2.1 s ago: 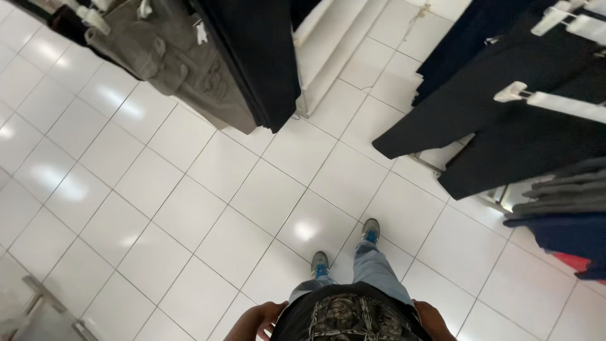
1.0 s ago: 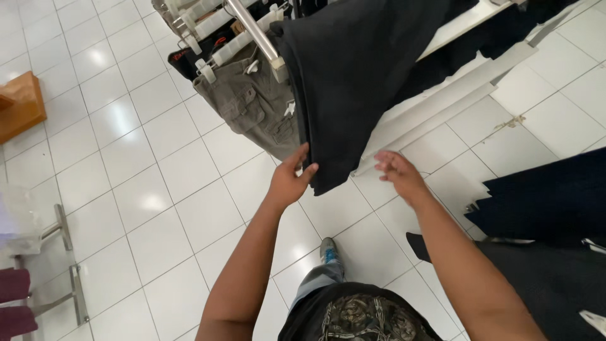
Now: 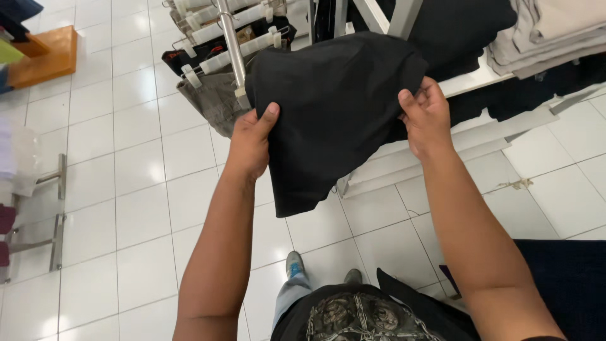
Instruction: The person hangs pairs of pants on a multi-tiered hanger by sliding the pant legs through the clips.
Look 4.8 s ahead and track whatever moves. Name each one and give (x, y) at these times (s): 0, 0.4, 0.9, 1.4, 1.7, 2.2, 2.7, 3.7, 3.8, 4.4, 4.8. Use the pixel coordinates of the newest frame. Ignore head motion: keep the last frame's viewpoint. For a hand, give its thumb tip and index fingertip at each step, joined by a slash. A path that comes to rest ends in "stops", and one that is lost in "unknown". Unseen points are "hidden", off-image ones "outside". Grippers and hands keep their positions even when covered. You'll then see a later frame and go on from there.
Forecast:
black trousers: (331, 104) (335, 109) (338, 109) (339, 110) (338, 104) (335, 100) (332, 118) (341, 143) (341, 169) (355, 222) outside
left hand: (282, 103)/(289, 117) (273, 113)/(280, 117) (272, 117)/(268, 126) (278, 110)/(286, 113) (282, 119)/(291, 121) (283, 142)/(290, 148) (301, 171)/(304, 179) (313, 170)/(314, 161) (312, 186)/(313, 167) (329, 250)/(326, 257) outside
right hand: (402, 94)/(410, 83) (410, 86)/(418, 88) (393, 79)/(379, 73) (394, 104)/(385, 73) (421, 91)/(386, 76) (407, 122)/(403, 122) (383, 160)/(387, 163) (369, 166)/(368, 154) (369, 186)/(369, 173) (341, 261)/(382, 243) outside/(354, 336)

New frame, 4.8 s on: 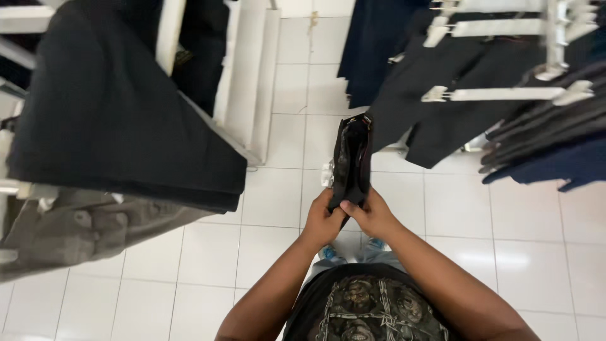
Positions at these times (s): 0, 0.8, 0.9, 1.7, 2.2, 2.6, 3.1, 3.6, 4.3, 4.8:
black trousers: (352, 166) (532, 204) (553, 216) outside outside outside (598, 241) (574, 240) (533, 236) (550, 225)
left hand: (342, 209)/(346, 208) (418, 187)/(403, 159) (431, 204)/(428, 159) (471, 205)/(530, 197) (519, 212)/(495, 221) (478, 190)/(478, 190) (522, 253)/(537, 237) (557, 225)/(508, 225) (512, 224)/(468, 218) (524, 209)/(512, 202)
right hand: (345, 205)/(345, 189) outside outside outside outside outside outside outside outside outside

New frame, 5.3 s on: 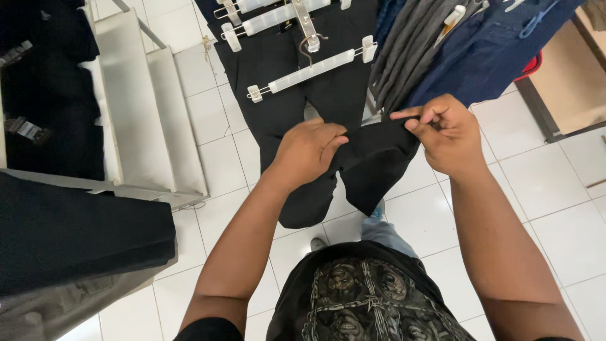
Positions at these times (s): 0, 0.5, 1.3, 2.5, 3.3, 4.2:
black trousers: (367, 159) (385, 122) (384, 91) (323, 106) (358, 125) (322, 125)
white clip hanger: (312, 71) (312, 71) (312, 71) (314, 77) (324, 90) (322, 90)
left hand: (347, 142)/(348, 136) (359, 105)/(356, 125) (366, 85)/(353, 104) (369, 83)/(360, 101) (313, 150)/(308, 144) (264, 128)/(248, 105)
right hand: (410, 126)/(427, 128) (405, 95)/(418, 92) (389, 63)/(395, 28) (372, 89)/(373, 70) (382, 98)/(383, 84) (376, 94)/(378, 90)

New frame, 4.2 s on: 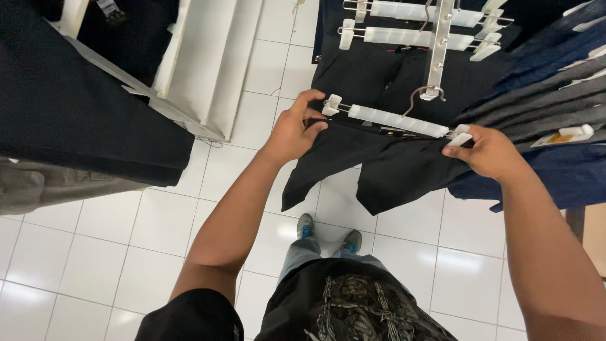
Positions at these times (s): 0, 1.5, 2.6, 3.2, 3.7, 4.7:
black trousers: (379, 156) (357, 151) (385, 130) (381, 168) (409, 193) (377, 208)
white clip hanger: (398, 121) (411, 112) (392, 118) (392, 118) (392, 118) hidden
left hand: (325, 131)/(323, 102) (314, 123)/(318, 105) (306, 120)/(310, 118) (306, 162)/(307, 163) (368, 211)/(387, 216) (325, 241)/(329, 249)
right hand: (447, 156)/(451, 152) (324, 113)/(331, 106) (432, 165)/(476, 148) (419, 211)/(415, 206) (445, 239)/(434, 224) (417, 270)/(405, 276)

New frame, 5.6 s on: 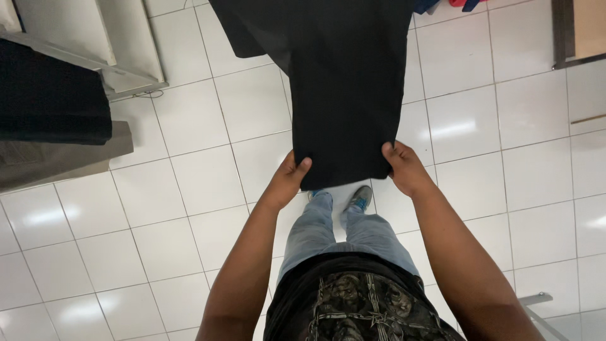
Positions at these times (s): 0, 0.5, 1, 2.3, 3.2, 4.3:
black trousers: (346, 81) (356, 133) (362, 156) (366, 173) (341, 18) (247, 43)
left hand: (315, 155)/(316, 151) (342, 205)/(332, 214) (364, 253)/(356, 242) (357, 242)/(350, 239) (276, 111)/(271, 107) (250, 113)/(252, 92)
right hand: (380, 142)/(368, 156) (389, 194)/(386, 197) (397, 237)/(390, 230) (396, 240)/(397, 248) (343, 106)/(342, 99) (261, 70)/(279, 47)

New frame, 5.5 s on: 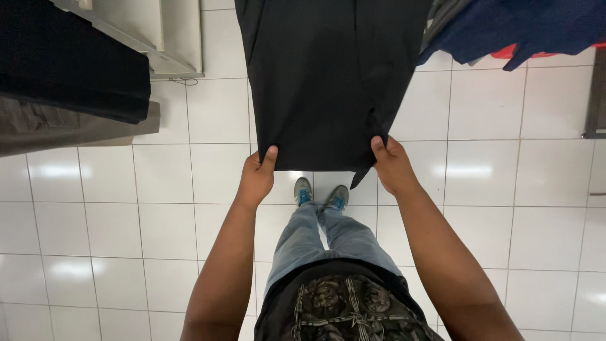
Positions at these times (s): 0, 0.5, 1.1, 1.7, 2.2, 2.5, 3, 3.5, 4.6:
black trousers: (327, 81) (316, 105) (301, 146) (298, 183) (309, 215) (319, 230) (327, 243) (337, 235) (308, 108)
left hand: (272, 152)/(281, 168) (302, 206)/(297, 218) (282, 249)/(282, 255) (273, 264)/(280, 248) (299, 298)/(296, 310) (302, 297)/(304, 301) (316, 326)/(320, 322) (316, 313)/(317, 315) (294, 181)/(285, 170)
right hand: (375, 138)/(365, 143) (344, 204)/(348, 211) (332, 256)/(330, 260) (324, 276)/(320, 269) (333, 293)/(333, 297) (359, 297)/(353, 298) (356, 325)/(353, 320) (362, 311)/(358, 310) (310, 198)/(306, 195)

